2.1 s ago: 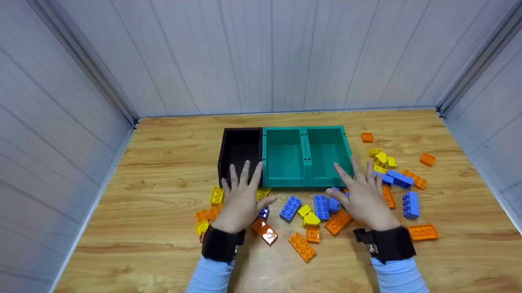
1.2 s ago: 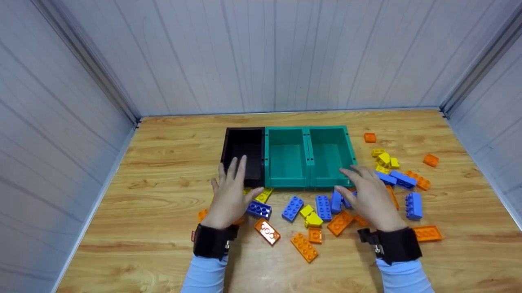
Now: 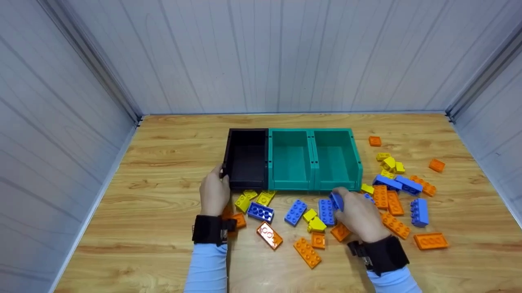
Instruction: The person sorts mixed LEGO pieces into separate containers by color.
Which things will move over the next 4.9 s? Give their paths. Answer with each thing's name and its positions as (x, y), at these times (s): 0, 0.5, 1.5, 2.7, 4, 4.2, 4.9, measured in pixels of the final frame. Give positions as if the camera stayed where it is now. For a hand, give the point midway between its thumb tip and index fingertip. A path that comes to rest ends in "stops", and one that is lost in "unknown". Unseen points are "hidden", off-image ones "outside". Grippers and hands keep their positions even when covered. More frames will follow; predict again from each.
blue 2x4 brick: (337, 201) (344, 194) (324, 158) stops
blue 2x4 brick: (326, 212) (326, 212) (326, 212) (324, 211) (332, 202) (342, 193) (339, 160)
right hand: (333, 200) (343, 189) (323, 160) (318, 205) (327, 200) (337, 191) (335, 157)

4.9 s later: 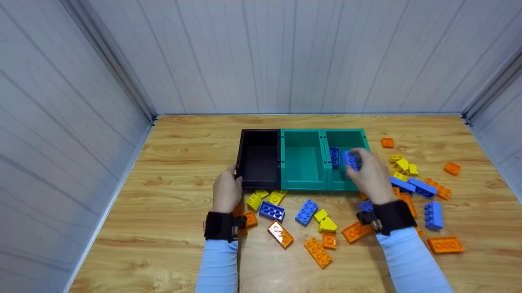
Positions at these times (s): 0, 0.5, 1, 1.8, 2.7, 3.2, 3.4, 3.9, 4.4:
blue 2x4 brick: (307, 212) (307, 212) (307, 212) (305, 213) (306, 218) (333, 192) (352, 176) (350, 166) (339, 168)
right hand: (347, 157) (344, 151) (344, 157) (300, 208) (299, 220) (324, 195) (343, 177) (344, 168) (340, 169)

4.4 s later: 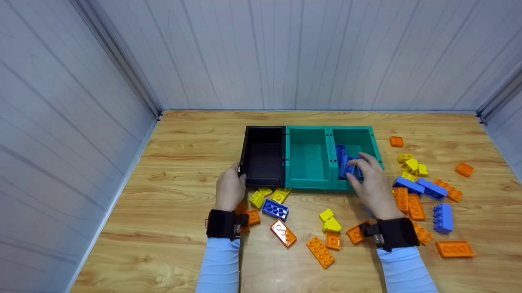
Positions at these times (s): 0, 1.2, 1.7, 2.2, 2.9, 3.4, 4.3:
blue 2x4 brick: hidden (376, 208) (374, 206) (373, 203) (349, 167) (345, 169) (344, 169)
right hand: (346, 168) (371, 196) (366, 208) (363, 203) (343, 168) (350, 167) (379, 167)

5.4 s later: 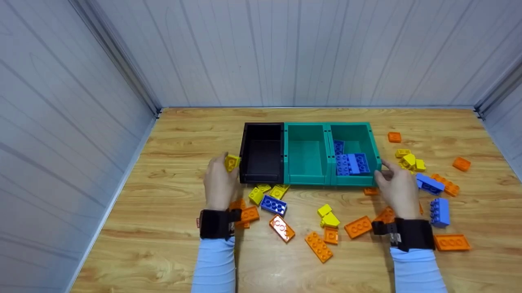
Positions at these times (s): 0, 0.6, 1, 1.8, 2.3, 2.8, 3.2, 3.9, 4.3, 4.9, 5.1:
yellow sloped brick: (232, 163) (261, 161) (271, 167) stops
small yellow brick: (256, 195) (256, 195) (256, 195) (256, 195) (261, 195) (261, 195) (263, 196) (262, 168) (262, 156) (272, 154) (273, 155)
left hand: (231, 159) (257, 158) (258, 161) (257, 189) (259, 194) (258, 194) (258, 196) (263, 166) (262, 155) (269, 151) (268, 150)

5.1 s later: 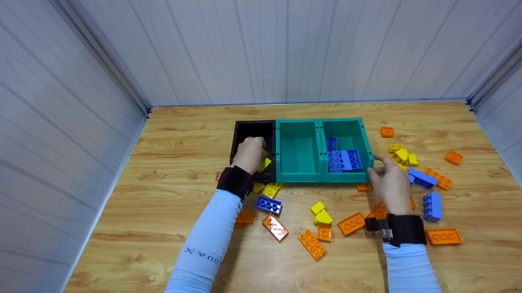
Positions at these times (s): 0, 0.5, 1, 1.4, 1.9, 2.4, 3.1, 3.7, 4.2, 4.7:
orange 2x4 plate: (245, 216) (245, 216) (241, 217) (240, 217) (248, 210) (293, 170) (308, 164) (303, 166) stops
left hand: (260, 148) (253, 161) (240, 208) (233, 217) (241, 210) (285, 170) (296, 156) (286, 176) (268, 196) (242, 188)

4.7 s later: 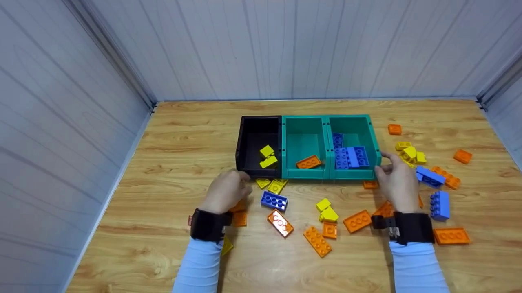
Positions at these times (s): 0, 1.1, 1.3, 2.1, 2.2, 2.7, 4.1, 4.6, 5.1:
yellow square piece: (263, 182) (261, 194) (258, 193) (268, 171) (277, 166) (304, 142) (270, 139) stops
left hand: (248, 183) (254, 188) (254, 186) (267, 169) (275, 163) (299, 143) (258, 138) (228, 189) (217, 219)

